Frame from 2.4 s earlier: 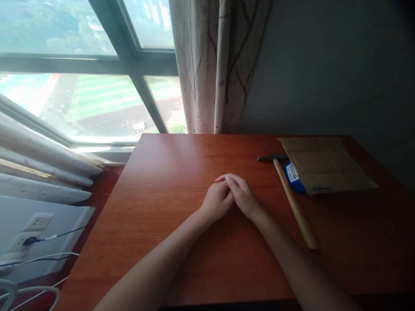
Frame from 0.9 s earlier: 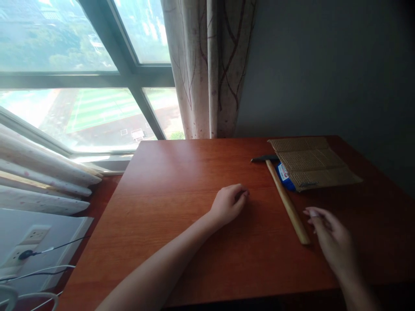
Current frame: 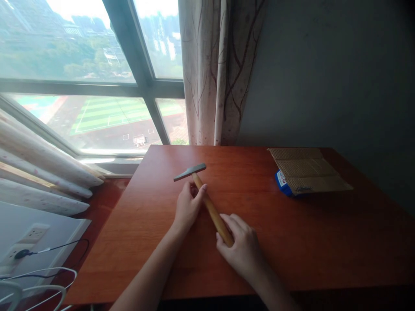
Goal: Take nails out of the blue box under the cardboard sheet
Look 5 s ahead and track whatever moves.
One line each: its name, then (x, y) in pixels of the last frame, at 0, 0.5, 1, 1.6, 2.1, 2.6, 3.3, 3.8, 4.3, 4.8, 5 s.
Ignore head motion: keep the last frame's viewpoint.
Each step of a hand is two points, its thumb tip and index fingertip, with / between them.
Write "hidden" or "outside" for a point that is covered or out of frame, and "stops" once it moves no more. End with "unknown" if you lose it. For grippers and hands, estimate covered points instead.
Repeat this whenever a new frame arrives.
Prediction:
wooden-handled hammer: (209, 204) (170, 214) (146, 222) (146, 223) (149, 223) (152, 221) (155, 223) (154, 218) stops
perforated cardboard sheet: (309, 170) (309, 170) (309, 170) (309, 170) (309, 170) (309, 170) (309, 170) (309, 170) (295, 167) (221, 159) (208, 160)
blue box: (283, 183) (283, 183) (283, 183) (283, 183) (283, 183) (283, 183) (283, 183) (283, 183) (274, 183) (216, 185) (205, 185)
left hand: (207, 186)/(201, 187) (167, 186)/(162, 190) (151, 193)/(145, 194) (151, 193)/(146, 195) (152, 194)/(146, 197) (154, 194)/(146, 199) (158, 192)/(141, 197) (267, 197)/(264, 190) (278, 175)/(275, 170) (205, 172)/(205, 165) (194, 173)/(194, 166)
right hand: (224, 233)/(218, 218) (205, 232)/(201, 217) (238, 222)/(230, 216) (240, 222)/(233, 212) (240, 221)/(233, 213) (240, 222)/(234, 212) (245, 219)/(240, 212) (344, 190)/(334, 188) (313, 176)/(306, 172) (231, 167)/(226, 168) (220, 167)/(214, 168)

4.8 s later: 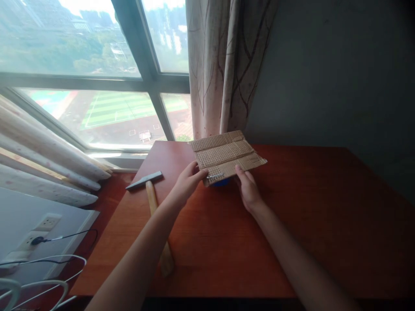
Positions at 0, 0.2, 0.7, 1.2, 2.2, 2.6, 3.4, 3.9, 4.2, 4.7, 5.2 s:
perforated cardboard sheet: (226, 156) (213, 157) (208, 156) stops
blue box: (220, 183) (209, 183) (203, 181) stops
steel nail: hidden hidden hidden hidden hidden (187, 175) (174, 183) (175, 194) stops
steel nail: hidden hidden hidden hidden hidden hidden hidden hidden hidden (186, 165) (171, 191)
left hand: (210, 170)/(210, 162) (199, 171)/(198, 163) (191, 168)/(191, 163) (185, 171)/(187, 168) (189, 179)/(191, 179) (189, 174)/(189, 173) (174, 183)/(174, 182) (174, 191)/(173, 190) (181, 178)/(183, 176) (180, 161)/(180, 161) (174, 191)/(173, 192)
right hand: (237, 166)/(231, 166) (225, 166)/(219, 166) (220, 167)/(213, 171) (208, 173)/(204, 167) (194, 180)/(192, 165) stops

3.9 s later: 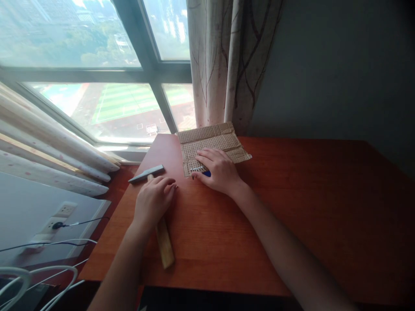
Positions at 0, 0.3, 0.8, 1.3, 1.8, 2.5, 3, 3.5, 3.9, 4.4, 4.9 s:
steel nail: hidden hidden (183, 158) (171, 185) (170, 186) stops
steel nail: hidden hidden hidden hidden hidden (195, 170) (176, 155) (172, 189) stops
steel nail: hidden hidden hidden hidden hidden hidden hidden hidden hidden (196, 170) (169, 164)
left hand: (175, 185)/(174, 184) (181, 172)/(182, 170) (179, 155)/(178, 154) (174, 185)/(174, 185) (176, 185)/(176, 186) (193, 171)/(194, 171) (170, 151)/(169, 150) (174, 189)/(173, 189) (173, 176)/(175, 174) (195, 172)/(196, 170) (162, 159)/(161, 160)

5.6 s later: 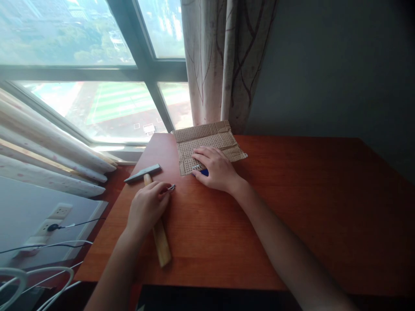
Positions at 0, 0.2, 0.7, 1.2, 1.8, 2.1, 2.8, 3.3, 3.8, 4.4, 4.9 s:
steel nail: hidden hidden (190, 169) (176, 202) stops
steel nail: hidden hidden hidden (195, 167) (178, 151) (163, 183) (175, 196) stops
steel nail: hidden hidden hidden hidden hidden hidden hidden (198, 165) (171, 155) (171, 192) (171, 193)
left hand: (172, 191)/(171, 189) (167, 185)/(168, 184) (187, 171)/(188, 169) (192, 169)/(194, 167) (173, 153)/(174, 151) (163, 187)/(162, 185) (172, 180)/(175, 176) (195, 168)/(197, 168) (163, 152)/(164, 151) (171, 193)/(172, 192) (182, 171)/(183, 169)

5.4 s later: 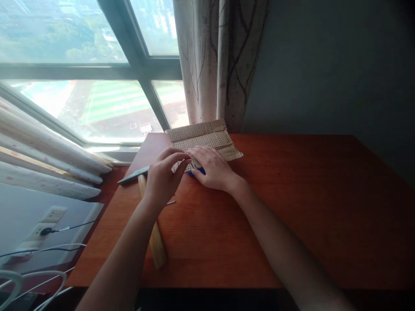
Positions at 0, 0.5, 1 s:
steel nail: (191, 162) (164, 160) (170, 191)
left hand: (190, 162)/(191, 162) (159, 153)/(158, 151) (169, 191)/(169, 191)

